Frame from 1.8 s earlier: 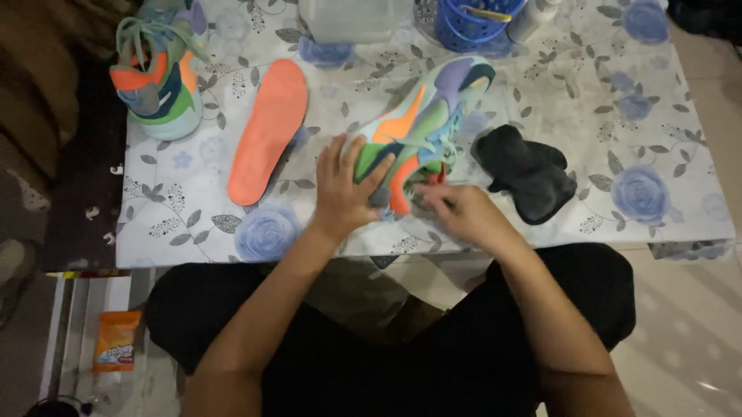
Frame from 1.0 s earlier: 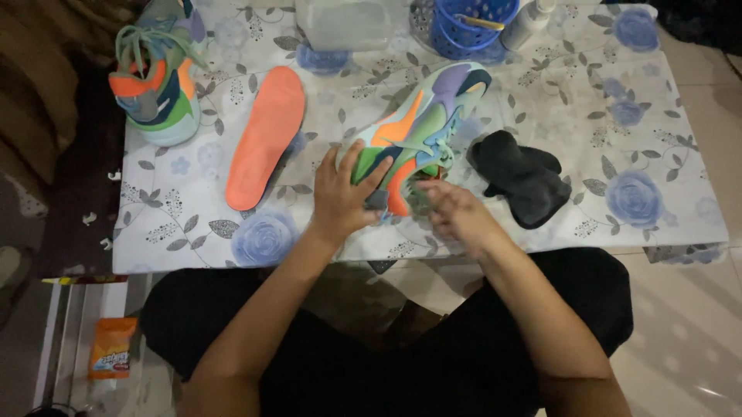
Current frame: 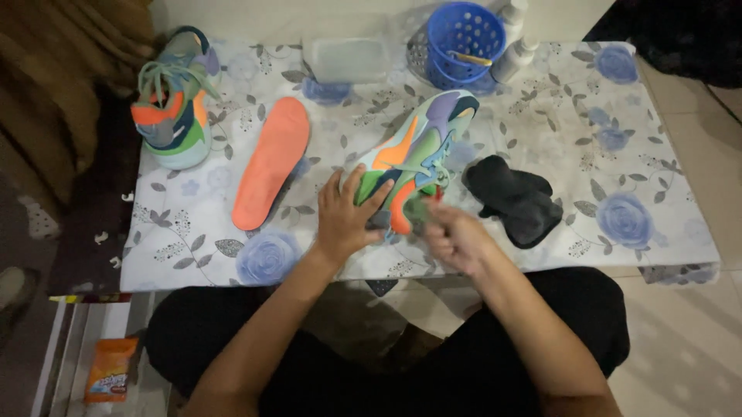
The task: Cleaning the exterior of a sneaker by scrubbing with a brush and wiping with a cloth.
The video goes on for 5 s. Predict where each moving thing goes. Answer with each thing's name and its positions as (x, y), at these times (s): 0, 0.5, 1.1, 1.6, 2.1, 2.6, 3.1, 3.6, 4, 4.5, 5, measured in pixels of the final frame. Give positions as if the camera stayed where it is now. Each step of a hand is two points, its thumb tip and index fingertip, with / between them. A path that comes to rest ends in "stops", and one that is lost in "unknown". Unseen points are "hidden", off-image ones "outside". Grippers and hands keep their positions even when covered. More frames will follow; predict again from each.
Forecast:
green scrubbing brush: (419, 212) (417, 212) (423, 207) (420, 210) (438, 207) (413, 216) (425, 206) (423, 206) (417, 213) stops
left hand: (385, 221)/(392, 182) (390, 220)/(394, 184) (384, 217)/(394, 180) (386, 215)/(392, 179) (383, 217)/(389, 180) (384, 219)/(392, 184) (384, 225)/(395, 185) (384, 221)/(368, 185) (379, 214)/(370, 173) (379, 216)/(386, 180) (385, 224)/(394, 187)
right hand: (431, 206)/(425, 211) (424, 236)/(410, 215) (440, 222)/(425, 216) (432, 216)/(430, 215) (447, 204)/(437, 207) (422, 231)/(414, 220) (430, 220)/(423, 210) (440, 222)/(431, 209) (434, 216)/(416, 202) (421, 228)/(406, 209) (433, 232)/(422, 213)

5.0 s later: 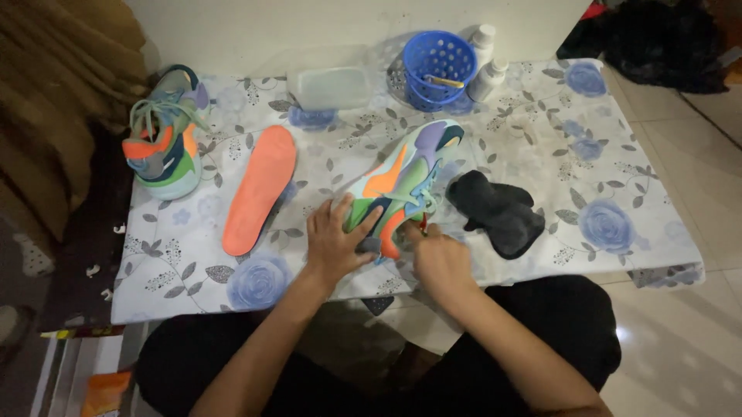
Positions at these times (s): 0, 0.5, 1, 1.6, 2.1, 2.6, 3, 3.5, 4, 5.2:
left hand: (375, 246)/(381, 210) (372, 242)/(371, 204) (386, 245)/(389, 214) (373, 238)/(376, 203) (382, 239)/(390, 214) (377, 240)/(380, 207) (376, 234)/(371, 198) stops
right hand: (422, 252)/(410, 234) (414, 227)/(408, 229) (426, 241)/(416, 231) (415, 241)/(406, 230) (426, 243)/(417, 238) (440, 250)/(424, 227) (420, 230)/(410, 229) (422, 225)/(418, 222) (418, 256)/(401, 234) (418, 269)/(404, 240)

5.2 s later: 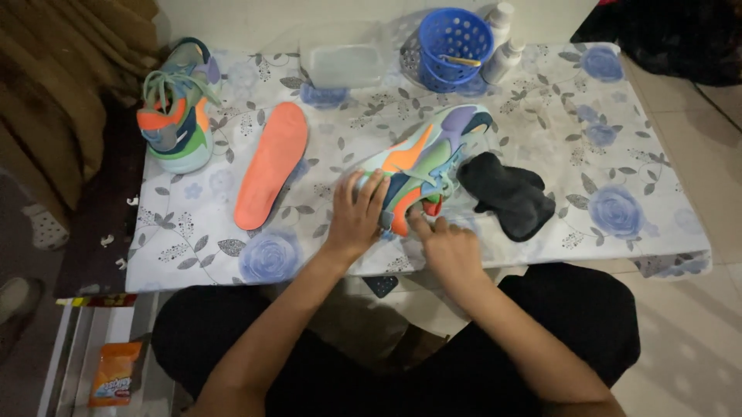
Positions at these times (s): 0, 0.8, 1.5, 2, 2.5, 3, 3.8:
right hand: (428, 247)/(415, 217) (420, 224)/(413, 202) (418, 240)/(404, 217) (425, 224)/(420, 199) (428, 231)/(410, 209) (419, 223)/(408, 209) (434, 214)/(425, 203)

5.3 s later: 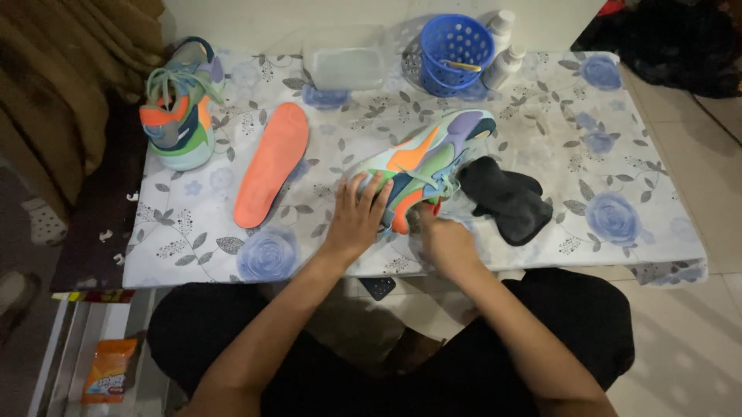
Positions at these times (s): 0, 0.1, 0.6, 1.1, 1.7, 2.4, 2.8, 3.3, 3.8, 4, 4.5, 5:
green scrubbing brush: (416, 218) (413, 218) (425, 211) (407, 224) (410, 223) (414, 233) (415, 224) (429, 214) (435, 207) (417, 211) (433, 209) (430, 209)
right hand: (425, 233)/(418, 216) (416, 230)/(403, 213) (434, 206)/(432, 211) (428, 249)/(410, 224) (406, 242)/(412, 225) (423, 231)/(409, 219) (424, 222)/(413, 205) (432, 226)/(422, 210) (442, 199)/(449, 220) (425, 212)/(416, 199) (436, 223)/(430, 216) (441, 208)/(428, 203)

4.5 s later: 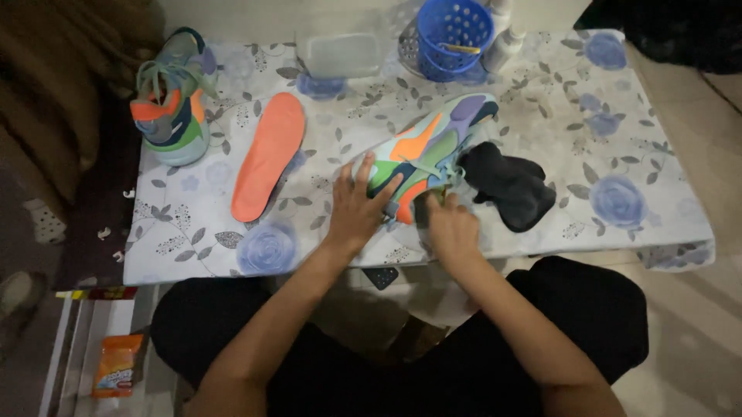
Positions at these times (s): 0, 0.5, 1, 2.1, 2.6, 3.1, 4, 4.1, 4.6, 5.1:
multicolored sneaker: (427, 152) (425, 149) (425, 152) (422, 150) (421, 143) (421, 143) (419, 134) (415, 133) (425, 159) (414, 150)
green scrubbing brush: (436, 197) (433, 197) (432, 199) (430, 203) (422, 203) (419, 202) (444, 179) (429, 186) (427, 202) (426, 204)
left hand: (390, 192)/(400, 175) (375, 200)/(398, 175) (352, 192)/(398, 174) (374, 184)/(398, 174) (370, 182)/(397, 169) (373, 184)/(393, 167) (380, 186)/(386, 175) (384, 187)/(380, 171) (372, 211)/(394, 169) (383, 196)/(387, 160)
right hand: (439, 211)/(433, 204) (445, 195)/(431, 190) (441, 213)/(434, 194) (441, 209)/(435, 202) (431, 205)/(420, 192) (418, 213)/(411, 192) (448, 185)/(436, 168) (429, 197)/(416, 191) (445, 215)/(434, 205) (445, 200)/(445, 204)

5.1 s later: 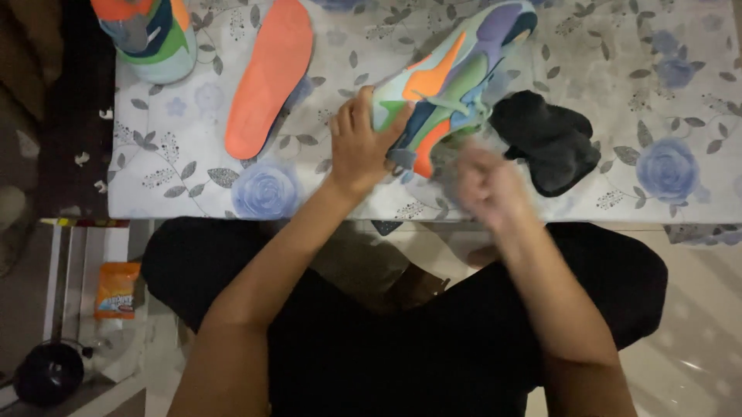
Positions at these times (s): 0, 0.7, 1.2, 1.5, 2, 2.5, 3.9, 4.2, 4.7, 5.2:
green scrubbing brush: (450, 154) (448, 152) (447, 150) (447, 141) (449, 146) (452, 152) (460, 138) (433, 156) (436, 160) (453, 144)
left hand: (401, 142)/(411, 97) (393, 141)/(412, 111) (373, 129)/(409, 108) (401, 138)/(403, 105) (393, 148)/(411, 111) (396, 126)/(412, 107) (373, 124)/(416, 105) (379, 123)/(402, 105) (386, 128)/(410, 107) (382, 135)/(409, 105)
right hand: (472, 151)/(472, 156) (462, 166)/(463, 144) (458, 154)/(471, 146) (441, 151)/(437, 145) (461, 162)/(460, 149) (465, 146)/(459, 152) (468, 142)/(470, 143) (423, 168)/(415, 140) (445, 182)/(432, 147) (463, 149)/(451, 127)

